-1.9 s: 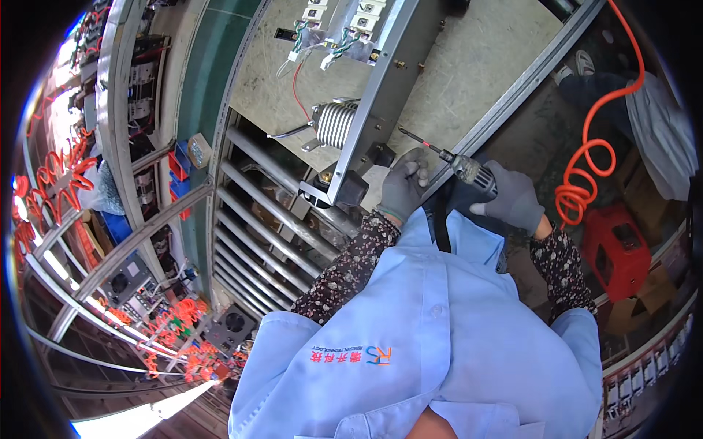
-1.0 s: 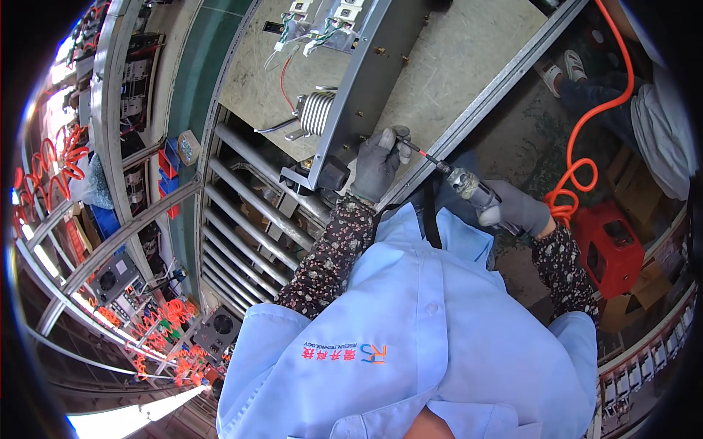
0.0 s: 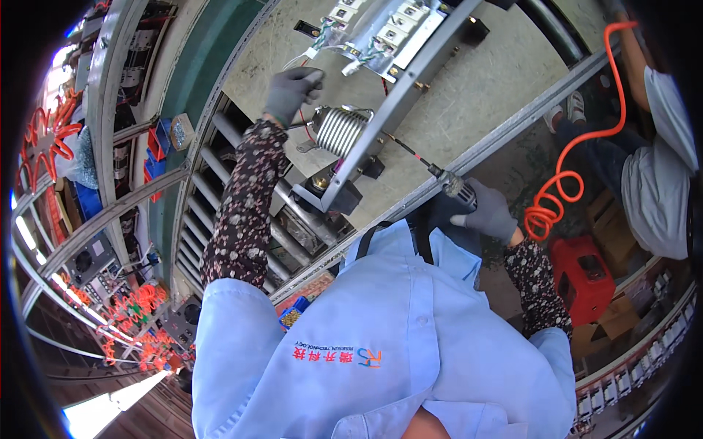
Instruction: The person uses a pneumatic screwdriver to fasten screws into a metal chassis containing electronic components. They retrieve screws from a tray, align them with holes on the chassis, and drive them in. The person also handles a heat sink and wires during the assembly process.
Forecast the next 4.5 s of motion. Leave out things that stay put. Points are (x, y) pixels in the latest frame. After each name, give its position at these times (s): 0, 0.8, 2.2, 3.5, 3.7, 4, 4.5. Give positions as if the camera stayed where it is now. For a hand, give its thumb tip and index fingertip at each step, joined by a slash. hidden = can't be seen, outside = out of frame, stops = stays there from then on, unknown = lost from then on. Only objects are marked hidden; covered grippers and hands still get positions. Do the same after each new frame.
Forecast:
pneumatic screwdriver: (457, 188) (464, 204) stops
left hand: (320, 76)/(322, 77) (378, 118)/(388, 117) (387, 131)/(405, 138) (400, 140)/(408, 141) (402, 139)/(411, 140) (404, 136)/(413, 138) (407, 129)/(416, 130)
right hand: (455, 220)/(465, 190) (457, 237)/(471, 200) (456, 237)/(474, 204) (455, 236)/(472, 204) (456, 235)/(471, 205) (457, 234)/(469, 203) (458, 230)/(470, 203)

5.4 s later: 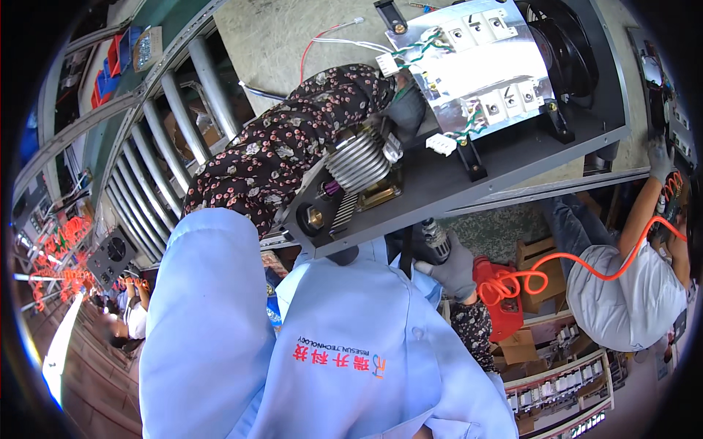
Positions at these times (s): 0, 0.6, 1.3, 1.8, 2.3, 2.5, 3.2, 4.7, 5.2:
pneumatic screwdriver: (434, 238) (433, 226) (430, 220) (432, 219) (428, 223) (430, 223) (438, 221) hidden hidden
dark metal chassis with coil and heat sink: (459, 148) (459, 148) (474, 105) (473, 107) (467, 116) (466, 116) (485, 116) (491, 106) (491, 117)
left hand: (393, 122)/(402, 126) (338, 103)/(344, 114) (354, 124)/(364, 117) (362, 147)/(375, 140) (366, 148)/(372, 144) (363, 149)/(371, 146) (374, 142)/(378, 146) (314, 191)/(310, 174) (342, 229)/(338, 212)
right hand: (417, 266)/(441, 235) (421, 255)/(444, 230) (416, 248)/(440, 226) (419, 246)/(444, 228) (415, 252)/(438, 231) (418, 253)/(438, 227) (423, 249)/(448, 223) unknown

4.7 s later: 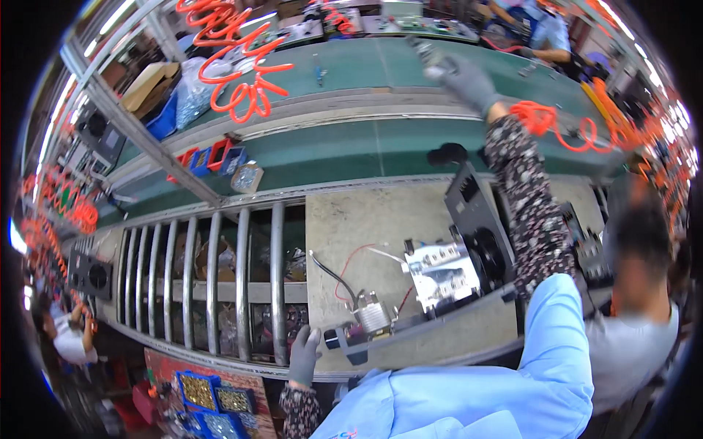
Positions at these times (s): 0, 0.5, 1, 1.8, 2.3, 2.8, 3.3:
black cable with metal lug: (333, 275) (333, 275) (333, 275) (333, 275) (333, 275) (322, 252) (322, 252)
left hand: (315, 335)/(309, 330) (328, 359)/(325, 353) (304, 336)/(325, 340) (332, 330)/(330, 331) (336, 323)/(330, 319) (336, 250)/(326, 253) (352, 243)/(356, 238)

